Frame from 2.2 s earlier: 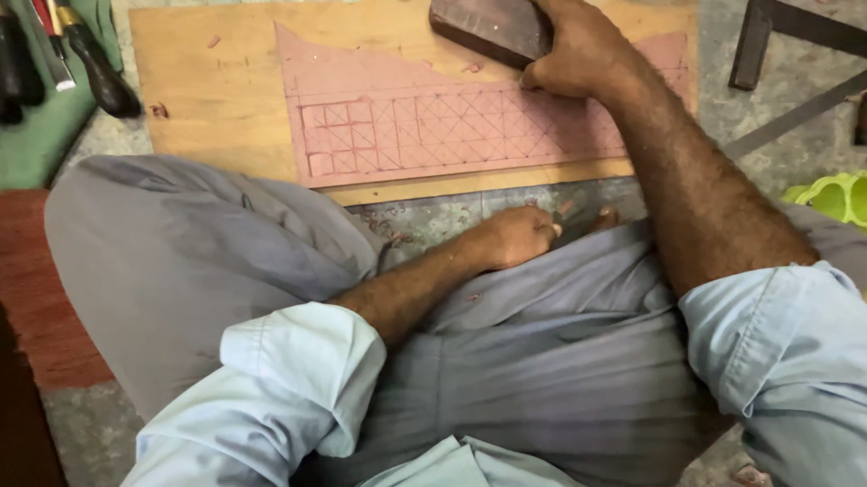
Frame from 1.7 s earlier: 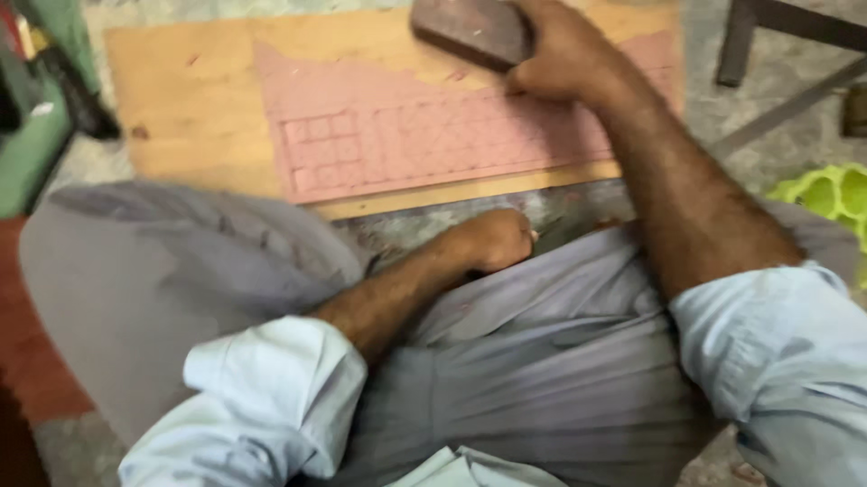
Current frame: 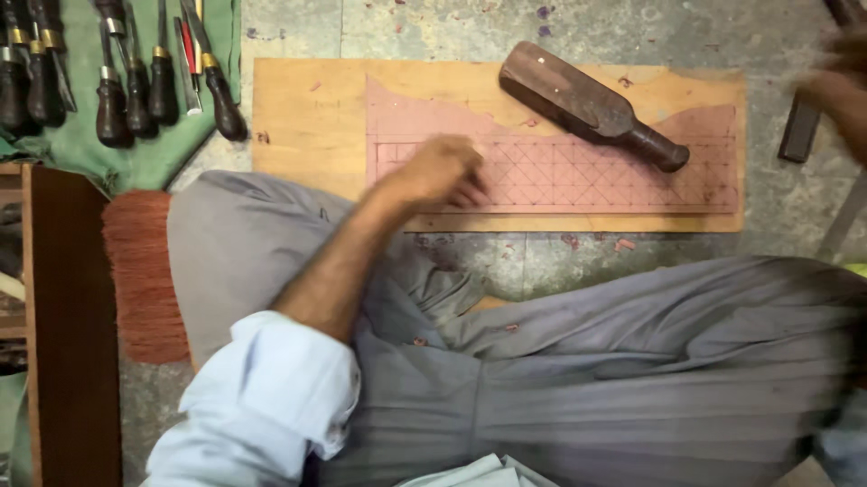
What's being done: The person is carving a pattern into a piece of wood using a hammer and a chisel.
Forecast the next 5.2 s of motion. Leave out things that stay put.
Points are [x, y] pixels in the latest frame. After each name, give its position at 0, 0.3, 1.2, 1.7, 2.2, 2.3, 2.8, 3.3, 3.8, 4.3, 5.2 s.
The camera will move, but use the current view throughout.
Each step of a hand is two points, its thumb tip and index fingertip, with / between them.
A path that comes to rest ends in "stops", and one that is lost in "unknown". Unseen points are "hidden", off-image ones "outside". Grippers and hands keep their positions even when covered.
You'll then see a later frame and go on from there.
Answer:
dark wooden mallet: [585, 104] [567, 85] [578, 44] [577, 47] [562, 51] [571, 49] [578, 52] [583, 47] [599, 46] [578, 53] [564, 53]
thin metal chisel: hidden [438, 51] [466, 109] [473, 111] [472, 110] [472, 113] [472, 110] [471, 115] [463, 106] [475, 116] [472, 119]
left hand: [467, 138]/[473, 157] [439, 84]/[445, 106] [474, 135]/[478, 118] [475, 139]/[476, 131] [475, 138]/[479, 130] [473, 139]/[477, 133] [472, 137]/[481, 127] [471, 142]/[476, 139] [471, 137]/[474, 122] [473, 144]/[476, 139] [468, 146]/[475, 143]
right hand: [718, 92]/[784, 39] [560, 134]/[611, 78] [571, 75]/[590, 13] [572, 74]/[588, 30] [576, 81]/[584, 41] [571, 75]/[583, 34] [577, 80]/[594, 48] [571, 76]/[594, 26] [565, 69]/[599, 32] [563, 83]/[587, 38] [572, 90]/[590, 51]

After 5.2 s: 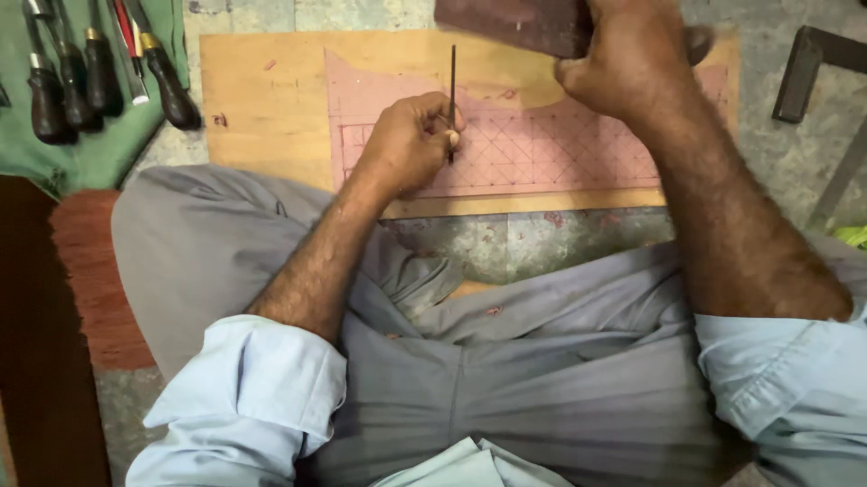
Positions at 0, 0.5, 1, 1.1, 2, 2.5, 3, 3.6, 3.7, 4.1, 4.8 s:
dark wooden mallet: [549, 24] [545, 26] [558, 24] [560, 20] [539, 31] [538, 33] [539, 39] [543, 32] [562, 33] [539, 36] [553, 32]
thin metal chisel: [452, 104] [452, 109] [433, 82] [440, 88] [459, 104] [458, 110] [459, 113] [457, 118] [456, 116] [460, 120] [452, 106]
left hand: [450, 133]/[457, 130] [449, 137]/[456, 134] [445, 117]/[448, 103] [446, 123]/[448, 110] [452, 133]/[458, 131] [456, 140]/[460, 136] [454, 136]/[462, 141] [457, 142]/[461, 145] [455, 144]/[460, 145] [452, 141]/[464, 146] [462, 140]/[468, 133]
right hand: [559, 65]/[577, 21] [554, 67]/[576, 19] [562, 64]/[583, 23] [563, 63]/[586, 23] [551, 65]/[567, 19] [548, 66]/[567, 14] [557, 72]/[568, 17] [549, 68]/[568, 13] [549, 65]/[570, 16] [559, 73]/[570, 25] [571, 80]/[581, 36]

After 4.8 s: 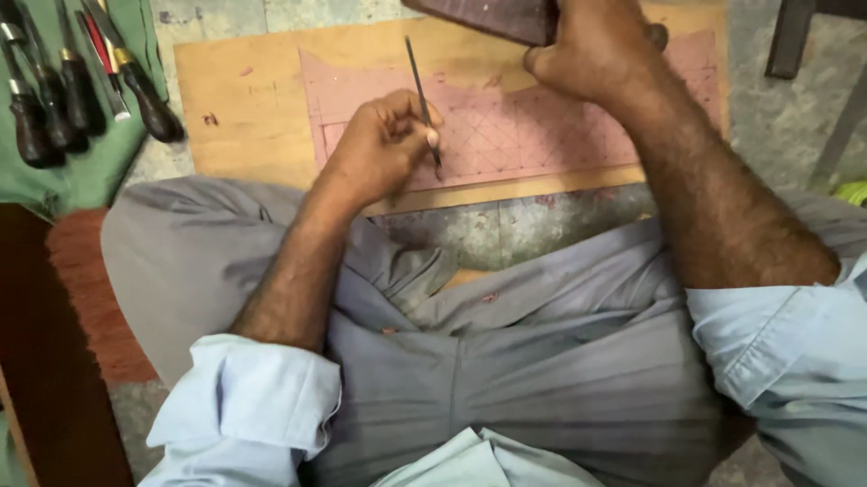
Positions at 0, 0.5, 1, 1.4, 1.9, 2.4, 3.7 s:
dark wooden mallet: [518, 19] [521, 19] [527, 22] [502, 31] [537, 13] [484, 29] [509, 37]
thin metal chisel: [423, 103] [418, 104] [428, 112] [434, 127] [426, 113] [431, 119] [439, 132]
left hand: [436, 136]/[441, 128] [423, 129]/[431, 125] [423, 138]/[435, 142] [432, 155]/[440, 158] [425, 140]/[435, 138] [425, 144]/[435, 148] [428, 160]/[437, 165]
right hand: [540, 67]/[547, 21] [528, 52]/[545, 15] [528, 56]/[540, 18] [533, 69]/[526, 12] [502, 33]/[528, 19] [503, 75]/[521, 23] [525, 95]/[520, 10]

